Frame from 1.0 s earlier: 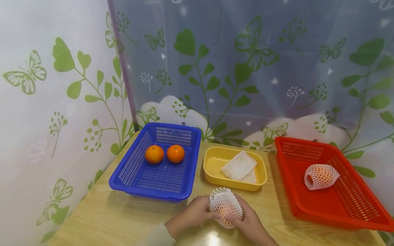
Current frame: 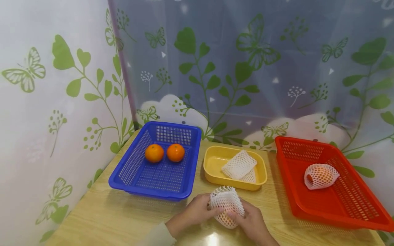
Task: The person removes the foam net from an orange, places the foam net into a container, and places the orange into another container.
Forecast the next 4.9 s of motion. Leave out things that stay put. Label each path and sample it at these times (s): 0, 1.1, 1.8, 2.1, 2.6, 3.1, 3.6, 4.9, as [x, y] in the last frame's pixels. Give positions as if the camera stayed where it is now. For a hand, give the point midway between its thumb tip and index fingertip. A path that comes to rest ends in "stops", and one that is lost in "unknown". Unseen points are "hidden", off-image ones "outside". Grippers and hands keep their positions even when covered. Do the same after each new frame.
white foam net: [227, 206] [229, 202] [229, 201] [230, 201] [227, 200] [226, 198] [233, 197] [246, 175]
left hand: [223, 202] [222, 199] [224, 200] [225, 199] [224, 198] [223, 194] [232, 200] [228, 211]
right hand: [226, 199] [227, 201] [229, 198] [230, 194] [229, 194] [231, 194] [234, 194] [248, 174]

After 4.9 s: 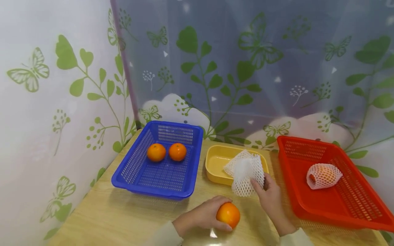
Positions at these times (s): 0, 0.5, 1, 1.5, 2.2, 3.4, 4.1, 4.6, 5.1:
orange: [228, 215] [228, 216] [228, 217] [227, 216] [227, 216] [227, 217] [224, 203] [210, 175] [178, 151]
white foam net: [248, 175] [245, 161] [246, 164] [240, 166] [239, 167] [242, 168] [241, 168] [250, 166] [250, 166]
left hand: [230, 210] [230, 211] [230, 211] [229, 211] [229, 211] [229, 212] [226, 196] [210, 166] [181, 145]
right hand: [250, 174] [250, 159] [249, 159] [240, 160] [237, 166] [240, 160] [234, 158] [220, 162] [200, 167]

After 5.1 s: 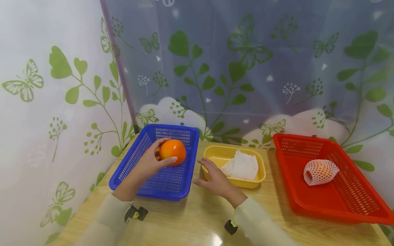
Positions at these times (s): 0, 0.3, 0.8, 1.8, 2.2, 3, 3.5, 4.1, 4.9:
orange: [173, 152] [158, 150] [148, 149] [145, 163] [149, 166] [149, 167] stops
left hand: [176, 147] [163, 143] [155, 147] [158, 156] [159, 159] [156, 160] [154, 159] [160, 154] [180, 155]
right hand: [196, 167] [189, 170] [185, 173] stops

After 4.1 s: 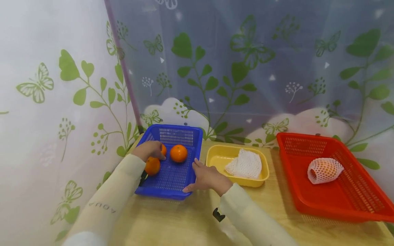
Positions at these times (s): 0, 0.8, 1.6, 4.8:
left hand: [164, 153] [184, 154] [216, 163] [298, 191]
right hand: [189, 173] [206, 175] [254, 170] [321, 157]

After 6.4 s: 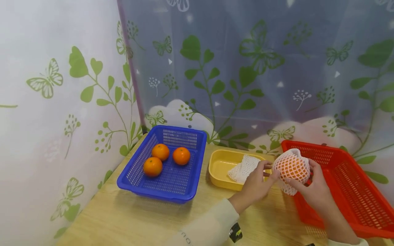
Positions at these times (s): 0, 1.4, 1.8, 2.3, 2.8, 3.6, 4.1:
orange in white foam net: [292, 170] [233, 211] [231, 213] [231, 214] [227, 216] stops
left hand: [273, 166] [230, 203] [231, 203] [231, 207] [225, 209] stops
right hand: [291, 166] [232, 204] [230, 206] [232, 199] [225, 200] stops

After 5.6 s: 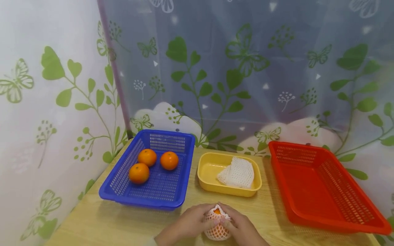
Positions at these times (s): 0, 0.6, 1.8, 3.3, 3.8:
left hand: [220, 209] [218, 207] [217, 216] stops

